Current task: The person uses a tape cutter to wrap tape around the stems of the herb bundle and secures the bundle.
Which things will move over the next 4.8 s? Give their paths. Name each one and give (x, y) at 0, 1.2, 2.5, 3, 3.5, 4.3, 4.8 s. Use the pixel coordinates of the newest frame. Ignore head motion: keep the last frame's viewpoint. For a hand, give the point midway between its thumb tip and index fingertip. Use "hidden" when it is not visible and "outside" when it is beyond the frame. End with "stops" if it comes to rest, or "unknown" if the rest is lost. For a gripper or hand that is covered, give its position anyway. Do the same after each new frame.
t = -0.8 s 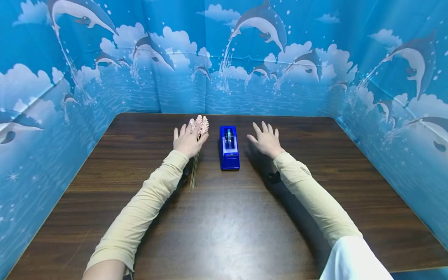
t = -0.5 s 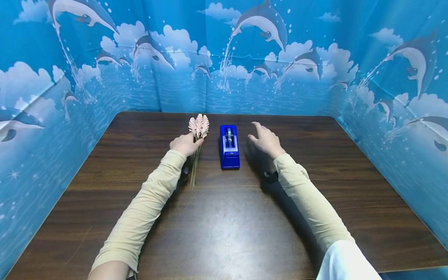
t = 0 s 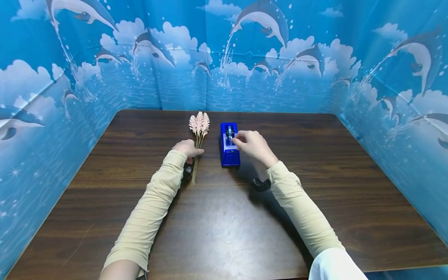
pink flower herb bundle: (198, 139) (200, 141) (186, 109) (184, 131) (184, 143) (182, 149) (183, 150)
left hand: (194, 154) (197, 156) (208, 123) (224, 134) (223, 150) (220, 158) (222, 159)
right hand: (228, 142) (197, 170) (223, 137) (233, 141) (234, 151) (240, 150) (226, 145)

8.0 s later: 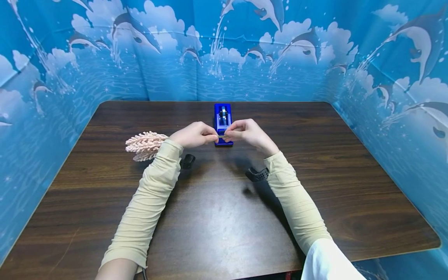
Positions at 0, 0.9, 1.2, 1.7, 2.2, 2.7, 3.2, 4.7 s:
left hand: (212, 140) (211, 139) (210, 139) (211, 142) (211, 145) (209, 146) (208, 147) (207, 148)
right hand: (221, 134) (220, 133) (220, 134) (222, 137) (230, 142) (230, 144) stops

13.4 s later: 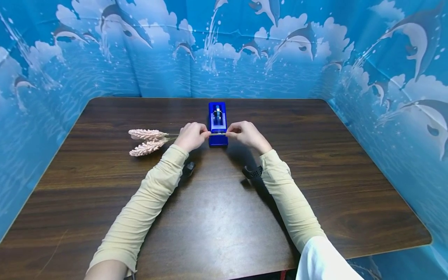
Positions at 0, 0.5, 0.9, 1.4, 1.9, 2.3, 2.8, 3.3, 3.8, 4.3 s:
pink flower herb bundle: (168, 139) (168, 137) (163, 149) (161, 154) (161, 151) stops
left hand: (203, 136) (203, 140) (202, 147) (202, 152) (202, 150) (203, 149) (204, 148) (203, 147) stops
right hand: (222, 135) (220, 139) (220, 142) (218, 144) (225, 147) (225, 148) (226, 148) (225, 147) (224, 143) (226, 143)

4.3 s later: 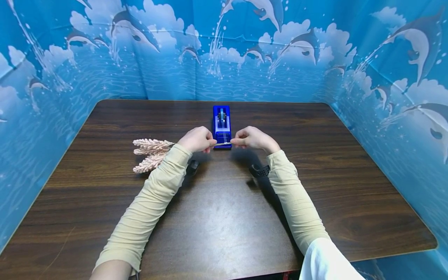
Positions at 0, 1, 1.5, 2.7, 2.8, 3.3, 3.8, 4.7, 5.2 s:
pink flower herb bundle: (169, 149) (171, 146) (172, 141) (171, 144) (171, 142) (172, 138) (170, 144) stops

